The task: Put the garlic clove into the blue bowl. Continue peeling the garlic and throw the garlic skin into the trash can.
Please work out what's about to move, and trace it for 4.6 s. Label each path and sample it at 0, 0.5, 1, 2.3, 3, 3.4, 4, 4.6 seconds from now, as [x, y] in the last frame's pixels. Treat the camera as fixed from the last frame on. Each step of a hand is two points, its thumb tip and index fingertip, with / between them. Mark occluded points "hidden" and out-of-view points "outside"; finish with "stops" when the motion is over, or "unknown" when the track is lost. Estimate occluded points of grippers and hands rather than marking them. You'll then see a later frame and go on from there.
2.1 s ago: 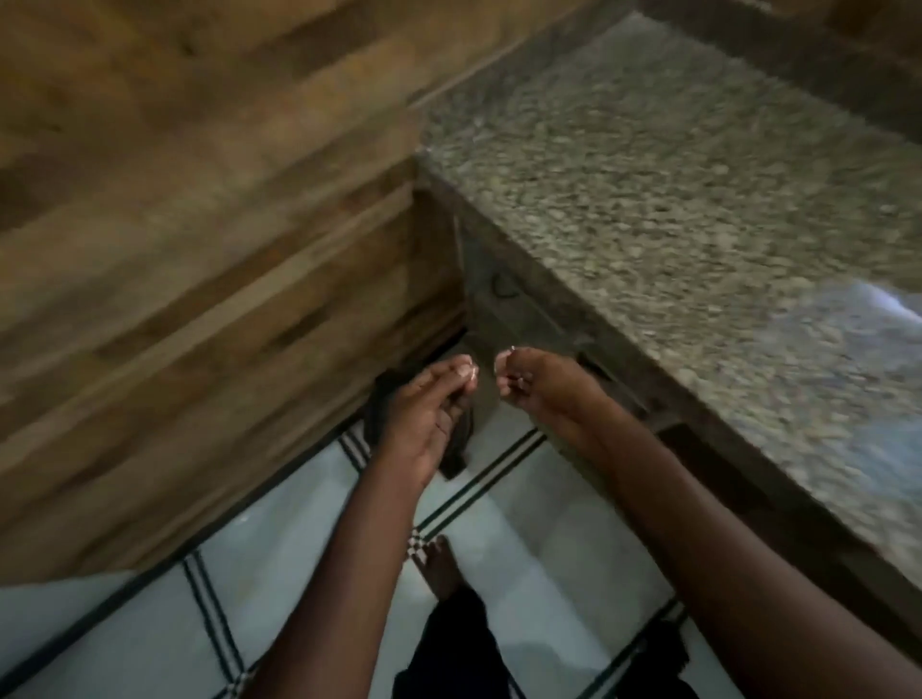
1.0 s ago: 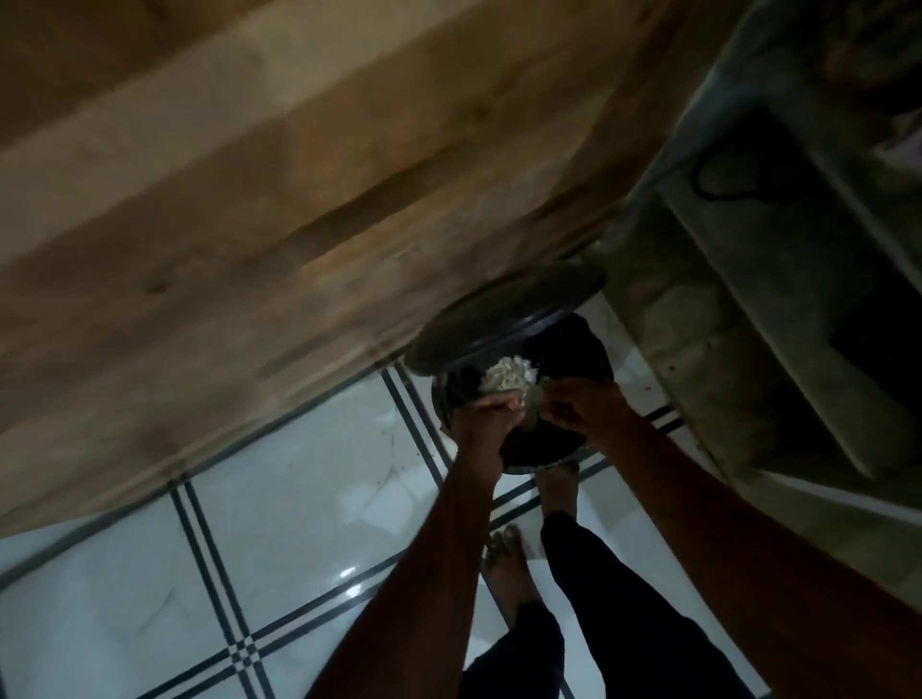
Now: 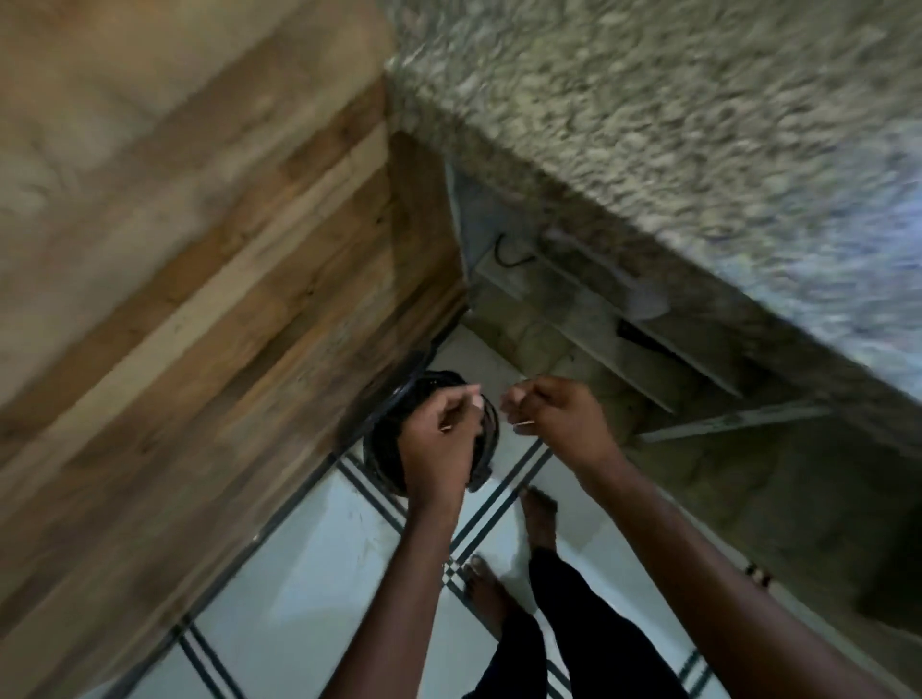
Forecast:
left hand: [476, 400]/[484, 391] outside outside outside outside outside outside outside
right hand: [510, 392]/[503, 409] outside outside outside outside outside outside outside

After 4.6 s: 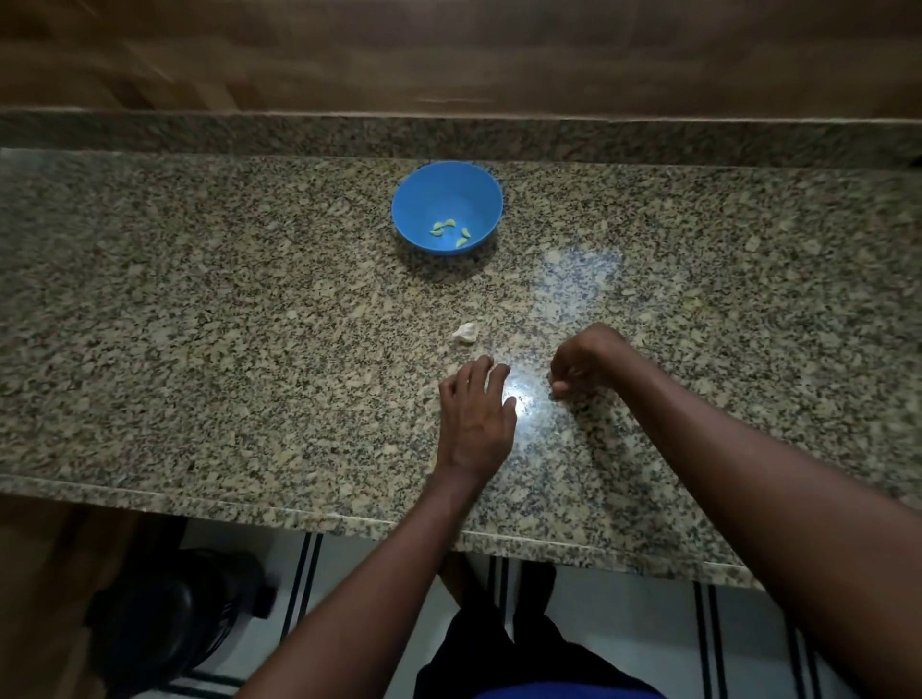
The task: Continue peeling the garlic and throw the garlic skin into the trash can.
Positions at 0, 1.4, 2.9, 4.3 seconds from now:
small garlic clove: [556, 392] [563, 394] [572, 380] [573, 377]
left hand: [509, 398]/[500, 369] [555, 390]/[553, 386] [569, 377]/[565, 374] [563, 379]/[562, 372]
right hand: [549, 381]/[558, 380] [572, 381]/[581, 391] [575, 380]/[564, 392] [589, 382]/[587, 391]

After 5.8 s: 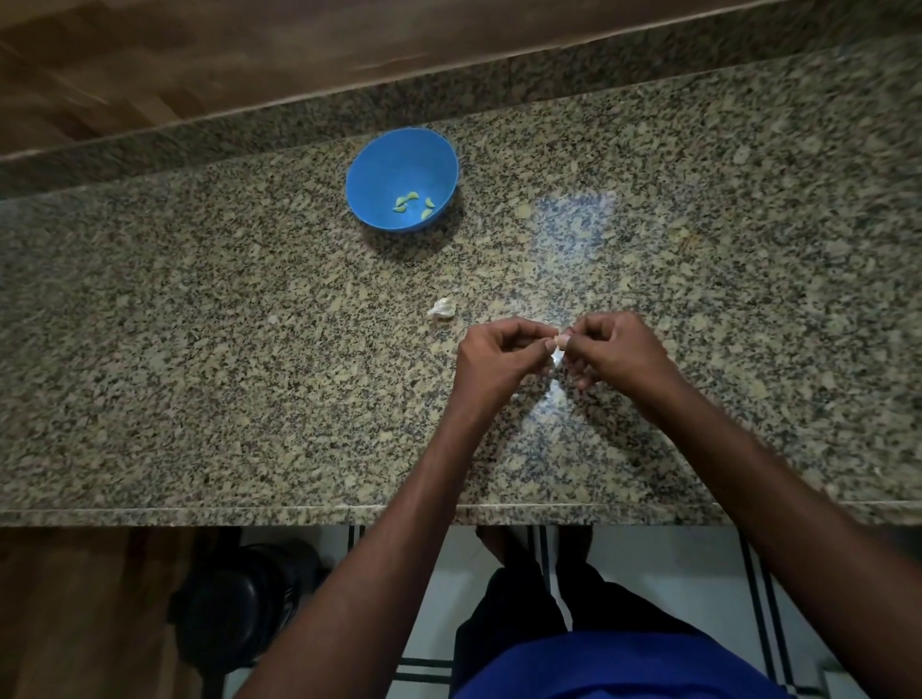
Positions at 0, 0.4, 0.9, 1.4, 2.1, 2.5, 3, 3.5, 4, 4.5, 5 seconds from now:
left hand: [552, 344]/[549, 339] [541, 339]/[548, 337] [542, 332]/[546, 346] [538, 335]/[541, 342] [543, 337]/[547, 337] [542, 328]/[541, 341] [546, 323]/[547, 329] [513, 333]/[516, 318] [521, 356]/[529, 363] [519, 408]/[520, 393] [487, 408]/[496, 412]
right hand: [562, 340]/[569, 351] [564, 339]/[569, 350] [563, 337]/[568, 347] [551, 337]/[558, 347] [562, 346]/[560, 356] [562, 340]/[566, 350] [560, 338]/[559, 343] [573, 323]/[575, 330] [599, 334]/[625, 364] [570, 379]/[570, 379] [563, 402]/[566, 404]

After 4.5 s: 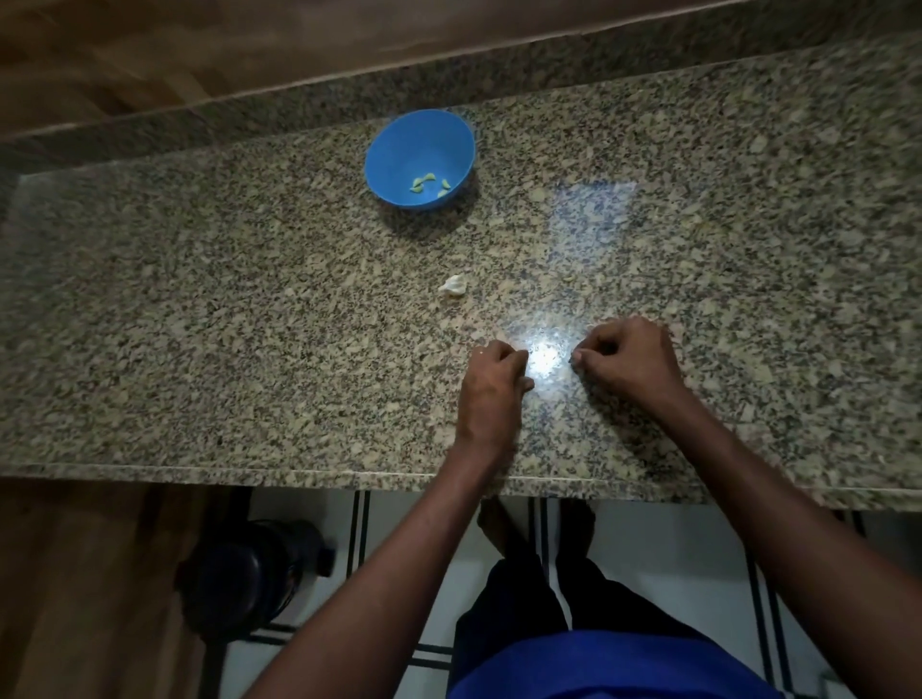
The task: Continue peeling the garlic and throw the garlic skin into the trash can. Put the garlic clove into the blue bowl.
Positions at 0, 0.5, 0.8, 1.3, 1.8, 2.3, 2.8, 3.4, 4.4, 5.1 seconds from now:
bits of garlic skin: [573, 362] [564, 376] [494, 387] [79, 583] outside [95, 650] hidden hidden hidden hidden
left hand: [524, 383]/[525, 368] [492, 382]/[501, 386] [421, 391]/[419, 384] [83, 588]/[54, 592] outside [94, 656]/[87, 655] [226, 587]/[238, 591] [153, 603]/[157, 595] [370, 415]/[380, 403] [502, 338]/[492, 309]
right hand: [575, 356]/[575, 356] [568, 378]/[570, 380] [499, 389]/[503, 395] [135, 558]/[138, 561] outside [125, 622]/[105, 630] [233, 567]/[240, 569] [149, 577]/[178, 585] [408, 407]/[418, 393] [571, 276]/[571, 275]

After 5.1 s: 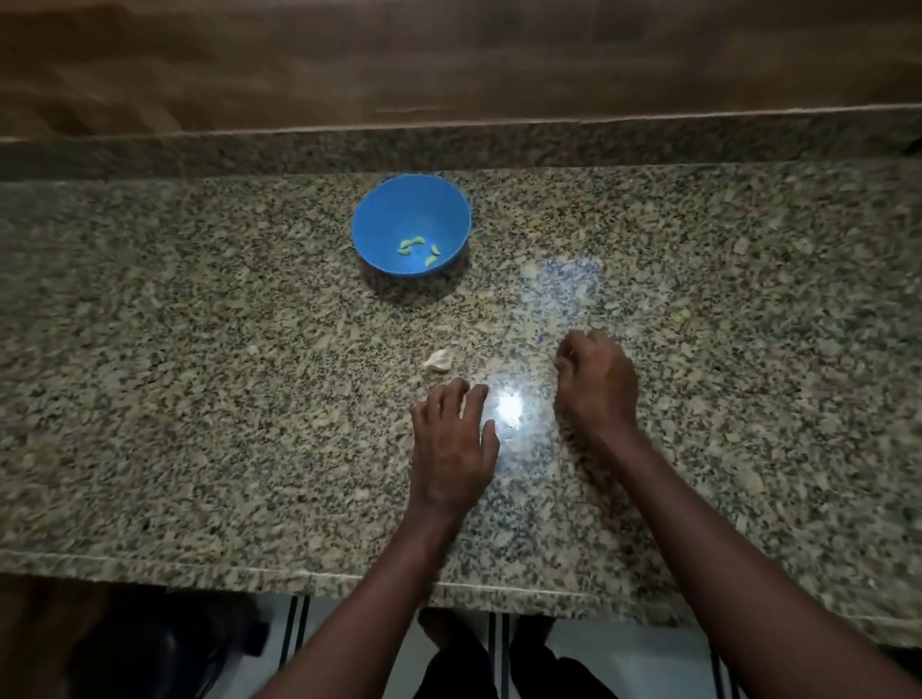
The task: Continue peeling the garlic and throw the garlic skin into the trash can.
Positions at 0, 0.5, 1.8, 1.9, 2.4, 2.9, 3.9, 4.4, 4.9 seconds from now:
white garlic bulb: [438, 360] [438, 360] [478, 389] [485, 390] [459, 369] stops
small garlic clove: hidden [417, 242] [409, 267] stops
garlic clove: hidden hidden hidden hidden [519, 396] [533, 426] stops
left hand: [490, 424]/[479, 391] [491, 426]/[481, 393] [469, 396]/[469, 384] [474, 400]/[474, 387] [449, 383]/[445, 361] [462, 446]/[454, 407] [481, 457]/[462, 412] [499, 468]/[463, 414] [499, 468]/[465, 414]
right hand: [565, 363]/[565, 362] [424, 233]/[414, 235] [488, 399]/[484, 390] [490, 398]/[490, 395] [527, 405]/[517, 399] [541, 423]/[545, 421] [527, 426]/[534, 423] [521, 418]/[533, 404] [535, 425]/[540, 421]

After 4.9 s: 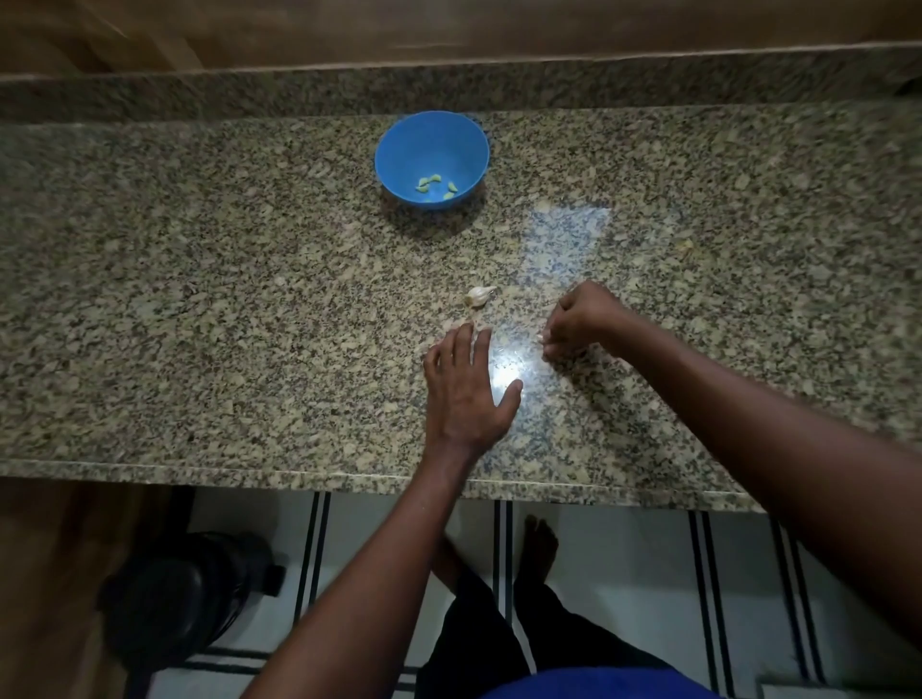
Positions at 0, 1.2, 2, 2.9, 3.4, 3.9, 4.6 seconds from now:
garlic clove: [545, 342] [522, 340] [534, 337] [555, 334] [566, 326] [559, 325] [570, 332]
left hand: [517, 380]/[484, 335] [515, 344]/[513, 332] [523, 338]/[522, 331] [531, 340]/[538, 326] [549, 329]/[553, 322] [547, 327]/[553, 318] [559, 327]/[560, 325]
right hand: [549, 342]/[553, 339] [533, 349]/[534, 340] [544, 340]/[544, 360] [563, 334]/[558, 365] [572, 332]/[584, 344] [570, 338]/[581, 357] [574, 331]/[576, 337]

